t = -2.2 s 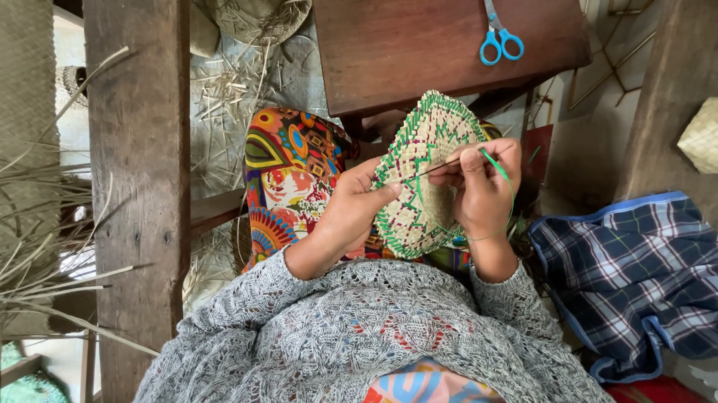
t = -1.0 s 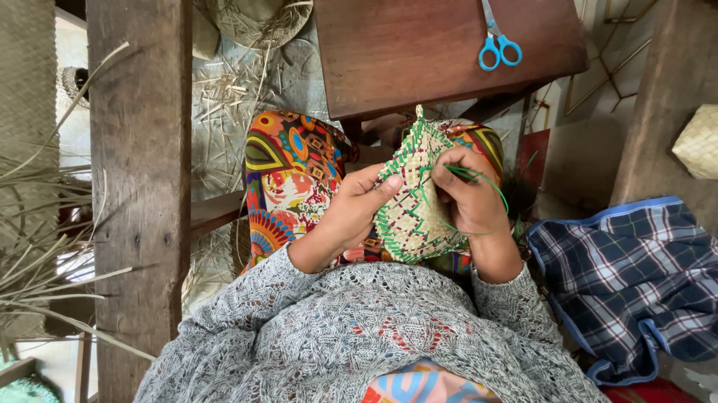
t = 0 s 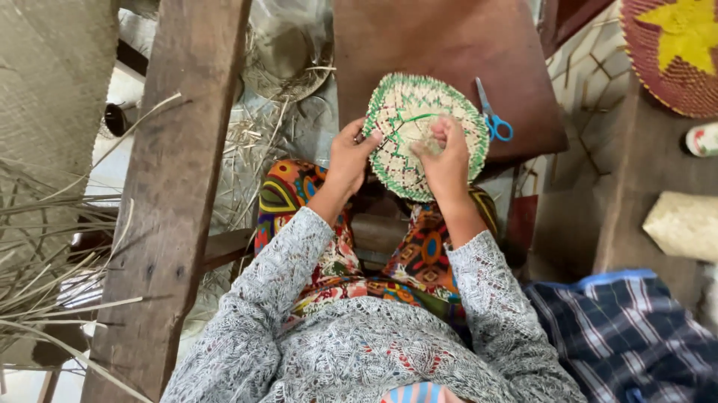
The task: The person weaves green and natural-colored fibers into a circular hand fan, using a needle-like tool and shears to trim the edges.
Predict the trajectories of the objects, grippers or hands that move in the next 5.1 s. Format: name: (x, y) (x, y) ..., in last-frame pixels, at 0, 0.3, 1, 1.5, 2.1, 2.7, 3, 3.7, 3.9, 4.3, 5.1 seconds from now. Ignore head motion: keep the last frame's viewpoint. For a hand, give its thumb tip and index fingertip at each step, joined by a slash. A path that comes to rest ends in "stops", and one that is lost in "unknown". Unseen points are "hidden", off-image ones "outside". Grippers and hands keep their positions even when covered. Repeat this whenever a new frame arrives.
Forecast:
thin dark needle tool: (392, 131) (391, 135) (393, 133) (388, 149) (389, 146) (395, 137) (390, 142) hidden hidden hidden hidden
left hand: (381, 133)/(372, 115) (386, 158)/(376, 149) (384, 147)/(381, 146) (371, 177)/(366, 178) (388, 157)/(381, 156) (389, 141)/(388, 135) (389, 147)/(384, 145) (352, 212)/(350, 189) (356, 189)/(346, 172) (376, 161)/(373, 149) (374, 153)/(371, 159)
right hand: (410, 144)/(438, 119) (412, 142)/(421, 135) (409, 138)/(410, 125) (400, 141)/(409, 130) (402, 142)/(411, 130) (401, 143)/(412, 130) (402, 140)/(413, 131) (415, 133)/(414, 126) (410, 131)/(409, 124) (402, 133)/(406, 128) (401, 133)/(405, 129)

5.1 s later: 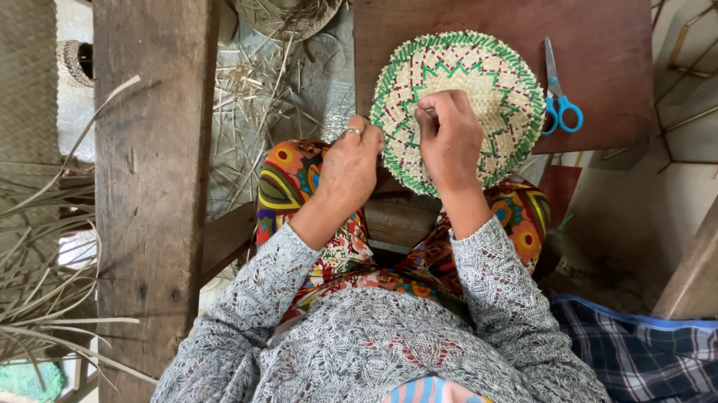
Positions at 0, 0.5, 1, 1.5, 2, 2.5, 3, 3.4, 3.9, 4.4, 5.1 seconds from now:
round woven fan with green pattern: (458, 112) (457, 113) (455, 113) (455, 113) (457, 116) (468, 121) (461, 114) (456, 118) (463, 125) (451, 179) (490, 160)
blue-handled scissors: (556, 93) (556, 93) (556, 93) (556, 93) (556, 93) (556, 93) (559, 103) (564, 121) (448, 194) (474, 200) (466, 212)
left hand: (378, 141)/(375, 147) (378, 143)/(372, 144) (377, 144)/(373, 145) (377, 145)/(371, 146) (375, 147)/(369, 145) (380, 155)/(379, 133) (389, 137)/(387, 133) (388, 131)/(383, 138) (386, 142)/(385, 137) (395, 156)/(398, 152) (415, 169)/(411, 166)
right hand: (415, 112)/(421, 109) (416, 114)/(422, 111) (409, 116)/(418, 109) (406, 117)/(422, 110) (408, 115)/(423, 110) (567, 130)/(581, 122) (550, 135)/(572, 102) (556, 149)/(571, 114) (459, 222)/(436, 186) (462, 230)/(469, 193) (477, 234)/(477, 200)

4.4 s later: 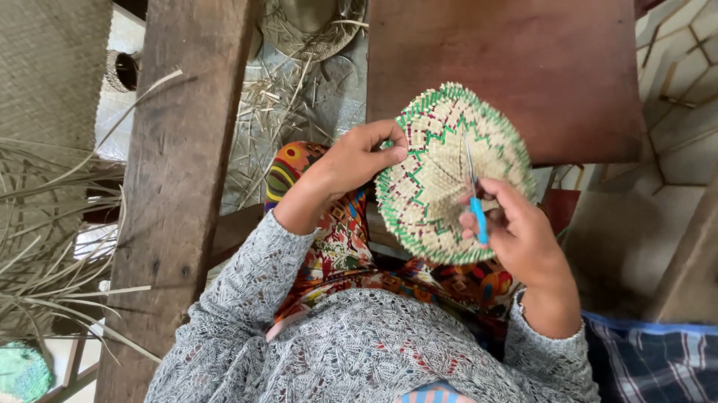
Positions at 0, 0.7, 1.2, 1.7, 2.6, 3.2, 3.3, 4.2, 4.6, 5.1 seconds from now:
round woven fan with green pattern: (454, 174) (491, 158) (486, 165) (468, 178) (455, 176) (454, 170) (454, 169) (465, 148) (468, 142) (433, 127)
blue-handled scissors: (475, 194) (468, 204) (466, 208) (451, 207) (441, 210) (435, 200) (433, 199) (572, 97) (570, 124) (570, 124)
left hand: (403, 151)/(406, 147) (421, 163)/(418, 162) (422, 172)/(418, 172) (418, 177)/(415, 178) (411, 181)/(410, 179) (408, 179)/(403, 177) (408, 178)/(403, 177) (387, 156)/(383, 153) (402, 149)/(398, 144) (377, 129)/(379, 133)
right hand: (463, 224)/(471, 190) (478, 228)/(478, 194) (472, 226)/(474, 202) (463, 227)/(458, 208) (453, 230)/(444, 207) (445, 216)/(437, 196) (444, 215)/(435, 198) (573, 115)/(571, 102) (558, 110)/(551, 98) (518, 156)/(538, 141)

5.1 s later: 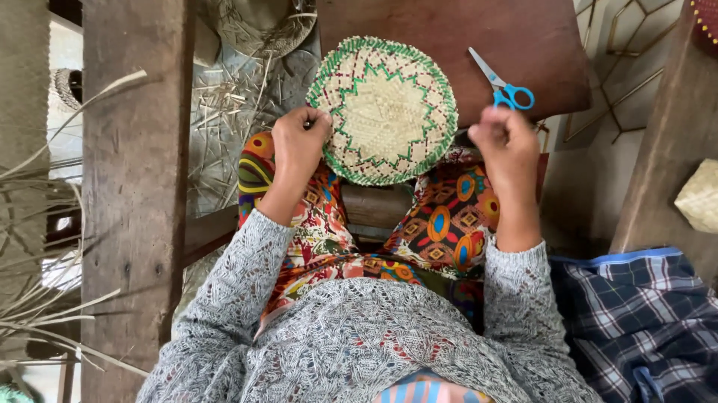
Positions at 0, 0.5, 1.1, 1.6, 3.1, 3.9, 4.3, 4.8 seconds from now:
left hand: (328, 120)/(330, 123) (326, 121)/(322, 122) (359, 124)/(352, 130) (338, 154)/(339, 147) (371, 170)/(371, 140) stops
right hand: (466, 129)/(482, 113) (440, 155)/(451, 141) (442, 141)/(457, 114) (400, 153)/(433, 111) (427, 123)/(399, 106) (427, 98)/(404, 96) (394, 89)/(409, 89) (401, 90)/(407, 88)

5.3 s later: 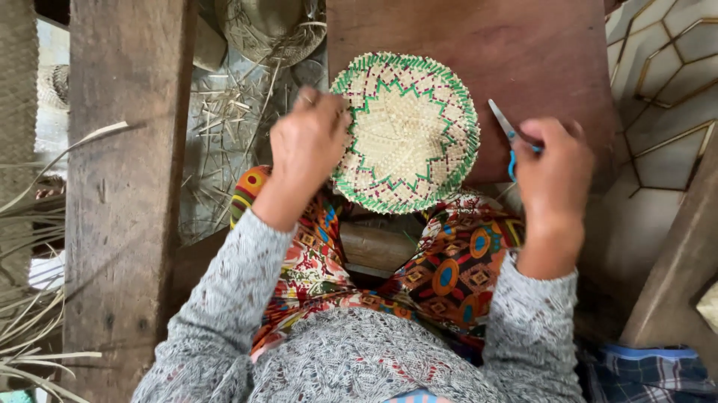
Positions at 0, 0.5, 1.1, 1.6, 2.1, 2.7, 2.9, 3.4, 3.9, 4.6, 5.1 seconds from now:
round woven fan with green pattern: (404, 132) (451, 167) (416, 150) (405, 197) (408, 231) (404, 255) (383, 276) (370, 287) (367, 285) (362, 299) (361, 302)
blue-handled scissors: (514, 139) (563, 210) (517, 199) (585, 187) (572, 178) (445, 293) (429, 305) (438, 280) (434, 293) (424, 311) (414, 333)
left hand: (334, 106)/(339, 108) (406, 134)/(400, 124) (302, 176)/(299, 161) (278, 159)/(281, 49) (349, 212)/(347, 149) (367, 229)/(372, 210) (370, 232)/(375, 201) (369, 234)/(376, 205) (353, 226)/(348, 218) (337, 264)/(358, 245) (339, 259)/(357, 233)
right hand: (524, 141)/(525, 128) (556, 232)/(577, 205) (487, 186)/(514, 165) (533, 204)/(568, 156) (525, 203)/(553, 155) (410, 274)/(445, 267) (404, 265)/(425, 272) (417, 252)/(431, 248) (494, 304)/(445, 265) (490, 288)/(446, 288) (468, 292)/(427, 302)

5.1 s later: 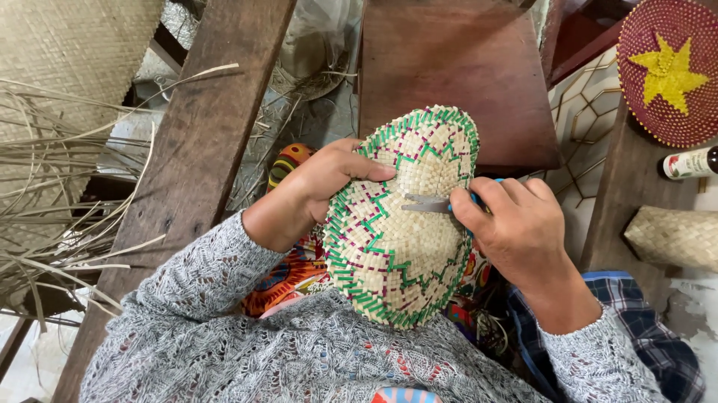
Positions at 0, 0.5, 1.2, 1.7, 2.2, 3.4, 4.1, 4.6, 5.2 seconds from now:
round woven fan with green pattern: (402, 216) (398, 215) (413, 189) (410, 146) (413, 150) (432, 132) (409, 141) (420, 151) (418, 161)
blue-handled scissors: (449, 205) (443, 204) (506, 177) (461, 175) (513, 164) (493, 188) (485, 174) (474, 186) (460, 203)
left hand: (393, 177)/(400, 170) (385, 178)/(382, 175) (380, 168)/(381, 156) (369, 158)/(369, 140) (364, 166)/(361, 151) (362, 226)/(380, 203) (371, 220)/(382, 203) (371, 221)/(380, 202) (343, 229)/(380, 209)
right hand: (478, 190)/(454, 192) (473, 190)/(453, 194) (492, 170)/(502, 168) (423, 179)/(450, 172) (476, 159)/(508, 156) (455, 184)/(478, 179) (450, 180)/(476, 168) (463, 187)/(476, 175) (501, 209)/(472, 195)

